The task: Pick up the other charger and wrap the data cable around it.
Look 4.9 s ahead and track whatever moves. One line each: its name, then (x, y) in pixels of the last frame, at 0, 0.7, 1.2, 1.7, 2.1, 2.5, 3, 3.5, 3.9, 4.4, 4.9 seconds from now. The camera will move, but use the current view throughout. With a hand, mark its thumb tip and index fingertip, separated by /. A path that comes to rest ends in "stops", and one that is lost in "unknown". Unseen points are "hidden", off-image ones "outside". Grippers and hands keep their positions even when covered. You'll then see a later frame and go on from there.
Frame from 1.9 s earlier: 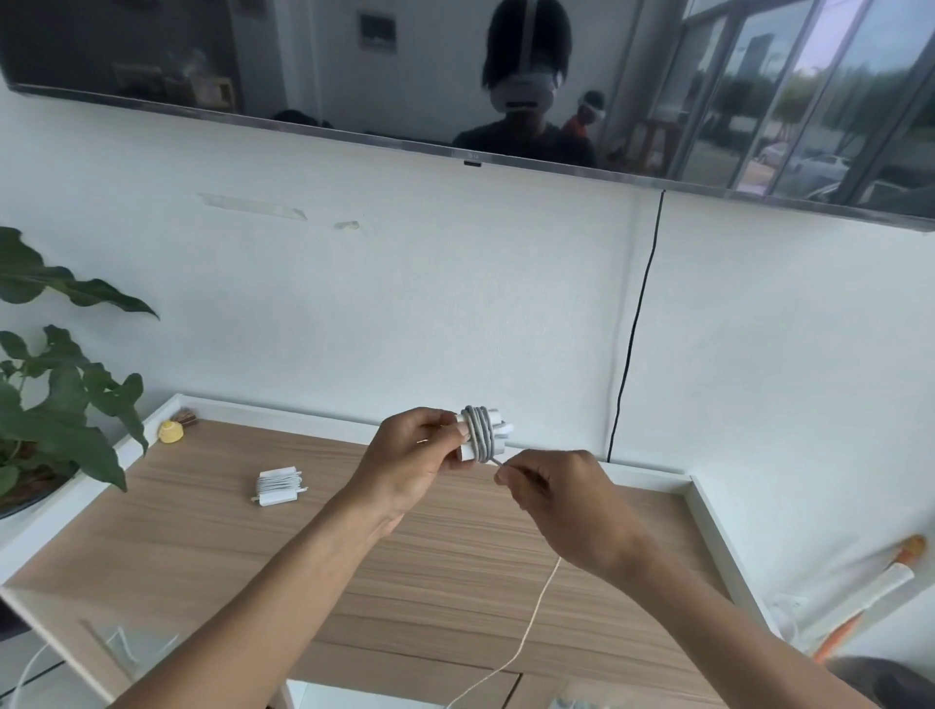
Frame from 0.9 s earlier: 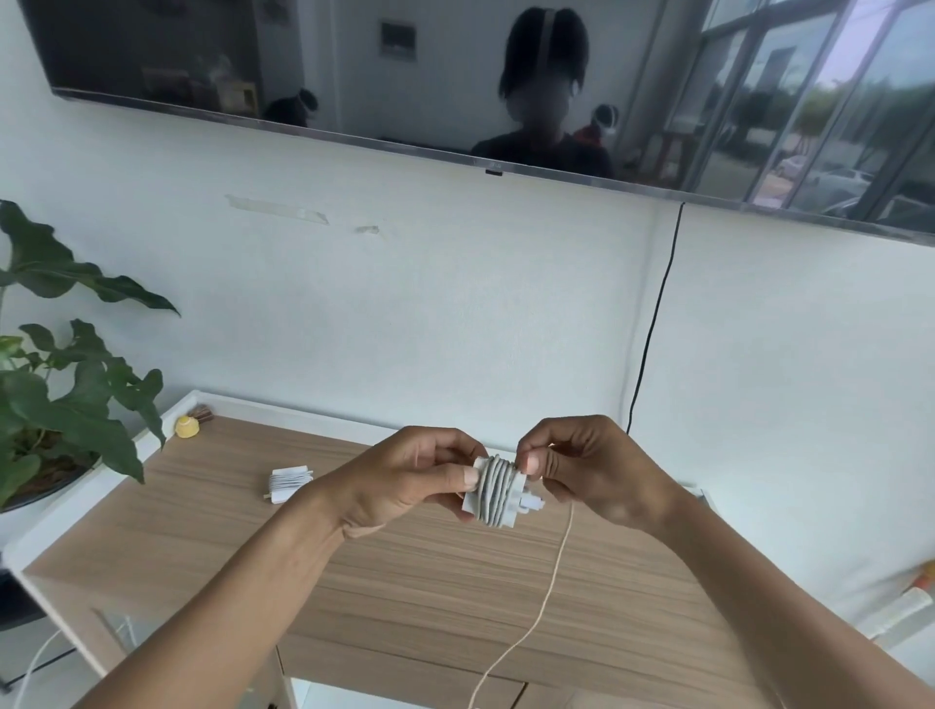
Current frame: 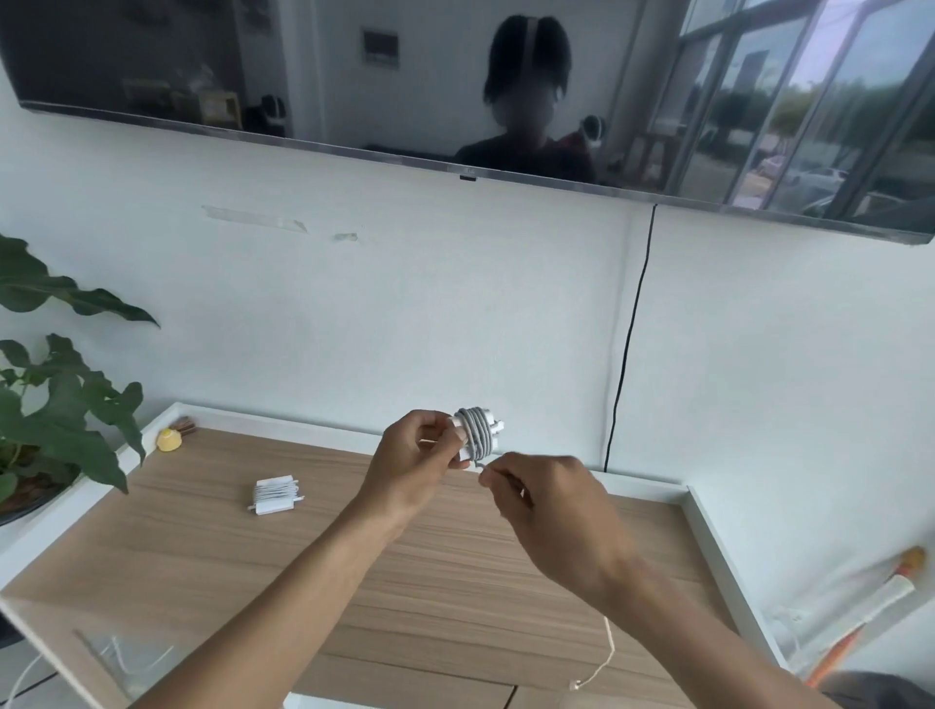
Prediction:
round white charger with cable: (476, 434) (508, 489) (474, 444) (509, 501) (527, 515) (492, 448) (507, 485) (523, 483) (511, 453) (524, 456) (523, 461)
left hand: (460, 428)/(459, 429) (488, 479)/(499, 472) (459, 445)/(458, 438) (492, 499)/(497, 486) (509, 508)/(514, 492) (474, 445)/(479, 439) (497, 482)/(511, 458) (514, 479)/(529, 457) (507, 460)/(502, 433) (520, 464)/(507, 442) (525, 471)/(524, 424)
right hand: (487, 470)/(485, 485) (513, 455)/(501, 472) (485, 489)/(486, 504) (513, 457)/(513, 464) (530, 491)/(518, 506) (513, 496)/(519, 522) (536, 472)/(533, 484) (538, 471)/(532, 493) (540, 472)/(538, 514) (556, 475)/(546, 505) (559, 474)/(555, 502)

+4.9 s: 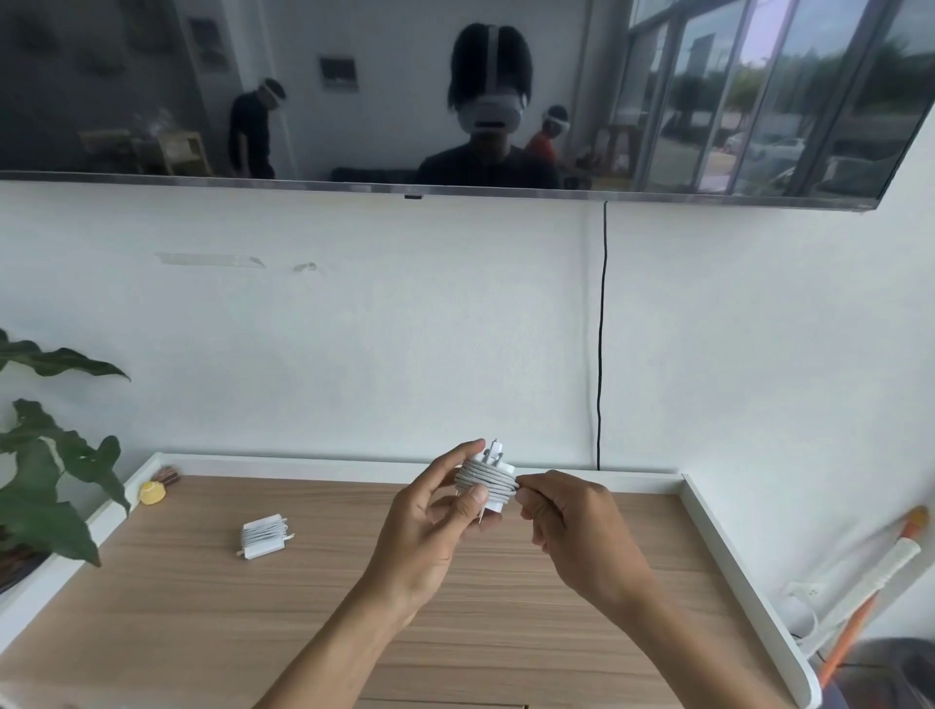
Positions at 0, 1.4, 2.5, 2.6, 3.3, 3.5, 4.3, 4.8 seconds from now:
round white charger with cable: (488, 481) (495, 462) (501, 490) (504, 491) (490, 490) (484, 483) (488, 485) (477, 489)
left hand: (488, 493)/(485, 443) (484, 472)/(488, 435) (497, 496)/(496, 462) (498, 497)/(496, 464) (484, 494)/(485, 463) (480, 487)/(478, 457) (487, 490)/(486, 460) (477, 495)/(477, 464)
right hand: (528, 490)/(524, 520) (535, 471)/(530, 453) (529, 493)/(523, 492) (530, 495)/(521, 494) (520, 492)/(509, 491) (519, 484)/(511, 479) (521, 492)/(511, 480) (508, 493)/(495, 470)

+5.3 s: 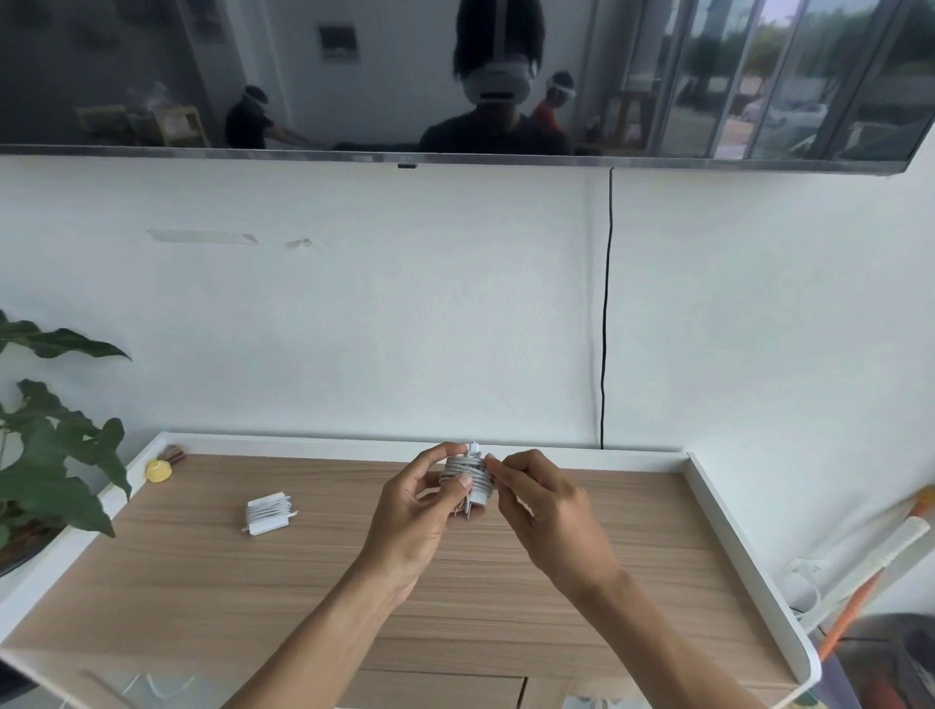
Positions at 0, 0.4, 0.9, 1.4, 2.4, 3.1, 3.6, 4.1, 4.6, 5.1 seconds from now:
round white charger with cable: (469, 479) (469, 477) (465, 472) (467, 479) (460, 478) (464, 473) (457, 475) (450, 483) (464, 451) (387, 485)
left hand: (469, 481)/(469, 451) (471, 477)/(471, 449) (465, 473)/(467, 447) (464, 480)/(468, 456) (457, 479)/(463, 458) (455, 471)/(463, 451) (454, 472)/(456, 450) (445, 483)/(449, 462) (457, 452)/(452, 427) (386, 512)/(374, 475)
right hand: (502, 481)/(488, 459) (499, 472)/(492, 459) (495, 465)/(488, 458) (490, 469)/(483, 461) (489, 465)/(480, 457) (487, 460)/(487, 463) (475, 467)/(469, 458) (468, 485)/(462, 484) (465, 486)/(471, 428) (393, 511)/(390, 464)

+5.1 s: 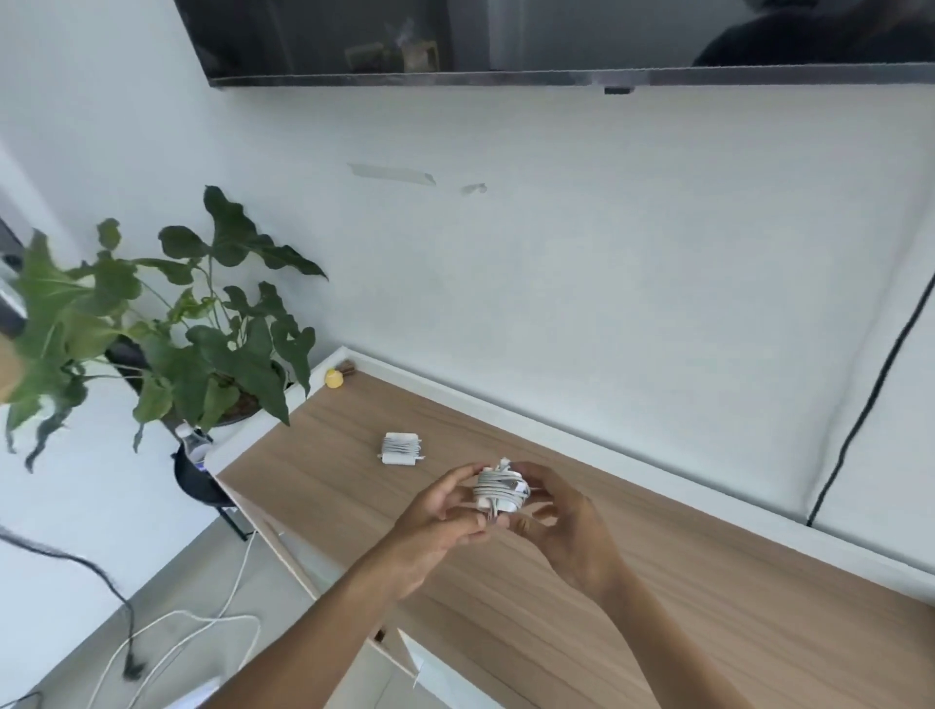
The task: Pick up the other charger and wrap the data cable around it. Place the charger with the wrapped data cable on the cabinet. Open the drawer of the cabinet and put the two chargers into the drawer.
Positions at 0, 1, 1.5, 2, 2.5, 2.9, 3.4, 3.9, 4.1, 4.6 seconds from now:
round white charger with cable: (500, 490) (414, 483) stops
wood-front white drawer: (467, 665) (467, 665) (467, 665) (467, 665) (467, 665) (467, 665) (479, 672) (454, 668) (456, 673) (452, 705)
left hand: (490, 521)/(490, 471) (400, 490)/(407, 462) (399, 489)/(402, 466) (442, 558)/(445, 563) (433, 666)/(437, 681) (401, 676)/(429, 696) (412, 651)/(455, 658) (438, 708)/outside outside/(436, 697) outside
right hand: (498, 523)/(508, 470) (412, 491)/(415, 463) (432, 498)/(441, 466) (488, 573)/(486, 582) (515, 703)/(528, 660) (487, 706)/(514, 641) outside/(506, 660) outside outside outside

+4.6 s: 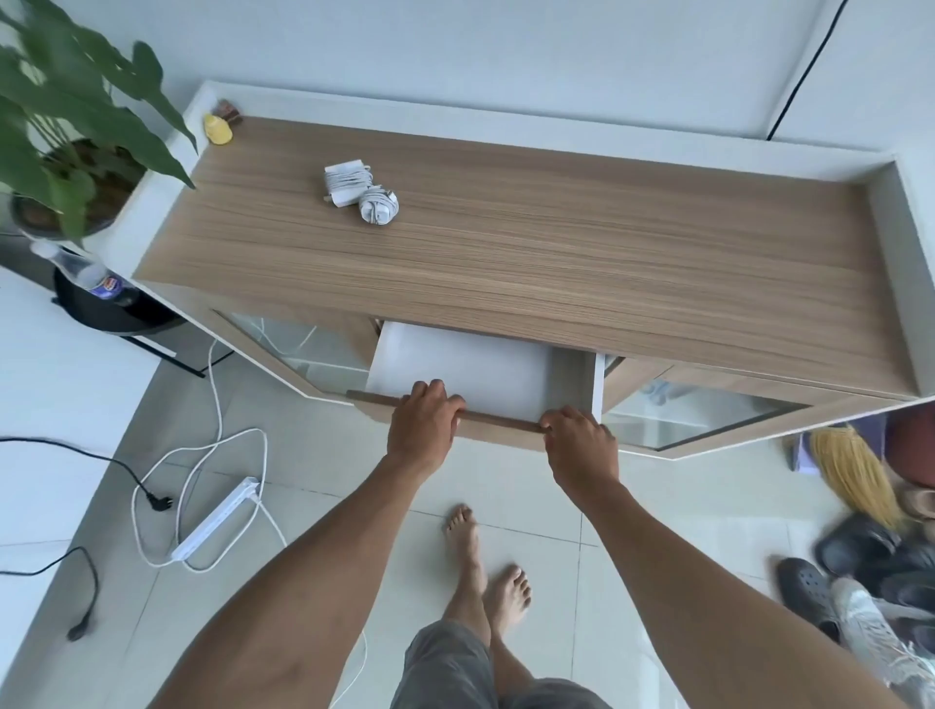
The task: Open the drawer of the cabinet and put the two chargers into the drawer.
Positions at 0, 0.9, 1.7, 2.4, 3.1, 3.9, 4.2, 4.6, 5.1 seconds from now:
round white charger with cable: (378, 206) (378, 206) (378, 206) (376, 205) (417, 201) (543, 366) (514, 391) (504, 394) (507, 407)
rectangular white charger with cable: (348, 183) (348, 183) (348, 183) (351, 180) (363, 184) (467, 341) (444, 361) (450, 376) (458, 387)
wood-front white drawer: (482, 387) (480, 418) stops
left hand: (454, 413)/(461, 406) (436, 422)/(444, 429) (303, 215)/(281, 172) (349, 198)/(341, 158) (364, 204)/(352, 174) (470, 363)/(448, 338) (443, 375)/(426, 354) (444, 391)/(438, 367) (452, 407)/(446, 375)
right hand: (559, 435)/(542, 422) (530, 438)/(522, 444) (392, 224)/(400, 192) (371, 224)/(385, 189) (405, 221)/(428, 191) (524, 388)/(554, 355) (497, 407)/(525, 383) (488, 410)/(515, 389) (494, 425)/(519, 398)

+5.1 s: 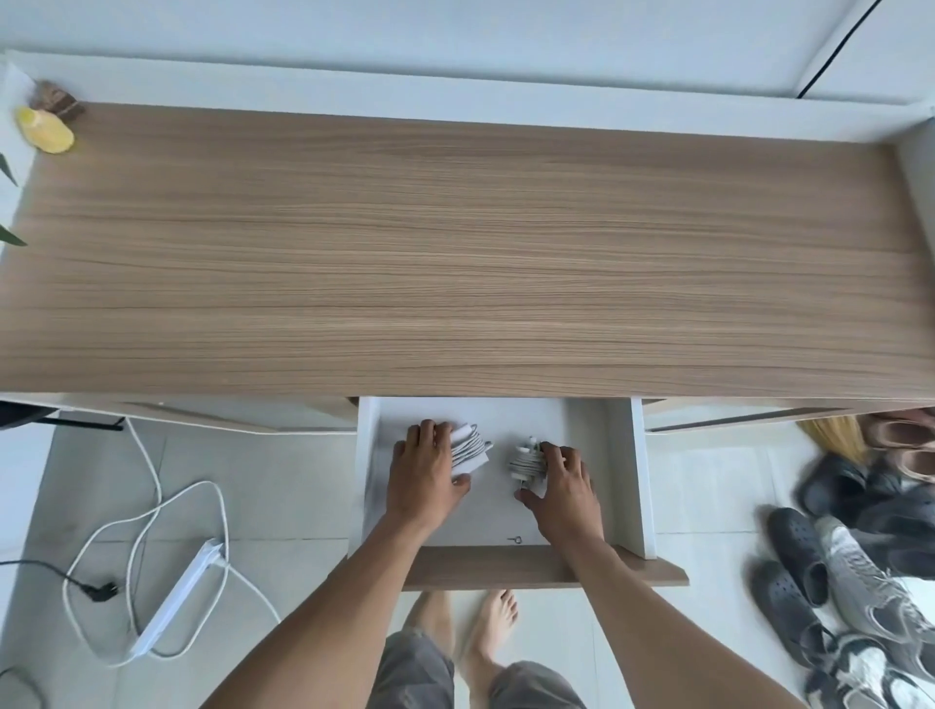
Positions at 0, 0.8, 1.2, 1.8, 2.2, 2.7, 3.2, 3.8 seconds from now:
round white charger with cable: (529, 463) (551, 498) (551, 498) (551, 498) (551, 498) hidden hidden hidden
rectangular white charger with cable: (466, 449) (480, 494) (480, 494) (480, 494) (480, 494) hidden hidden hidden
wood-front white drawer: (500, 494) (500, 494) (493, 455) (495, 450) (495, 433) (496, 420) (497, 403) (495, 401)
left hand: (465, 480)/(449, 437) (476, 478)/(474, 482) (406, 543)/(400, 557) (336, 568)/(377, 551) (335, 506)/(377, 495) (377, 424)/(386, 447) (406, 360)/(390, 398) (402, 357)/(411, 388)
right hand: (519, 491)/(541, 449) (575, 482)/(570, 492) (595, 544)/(578, 573) (675, 578)/(633, 564) (655, 509)/(629, 502) (619, 418)/(599, 436) (585, 364)/(581, 388) (589, 372)/(586, 387)

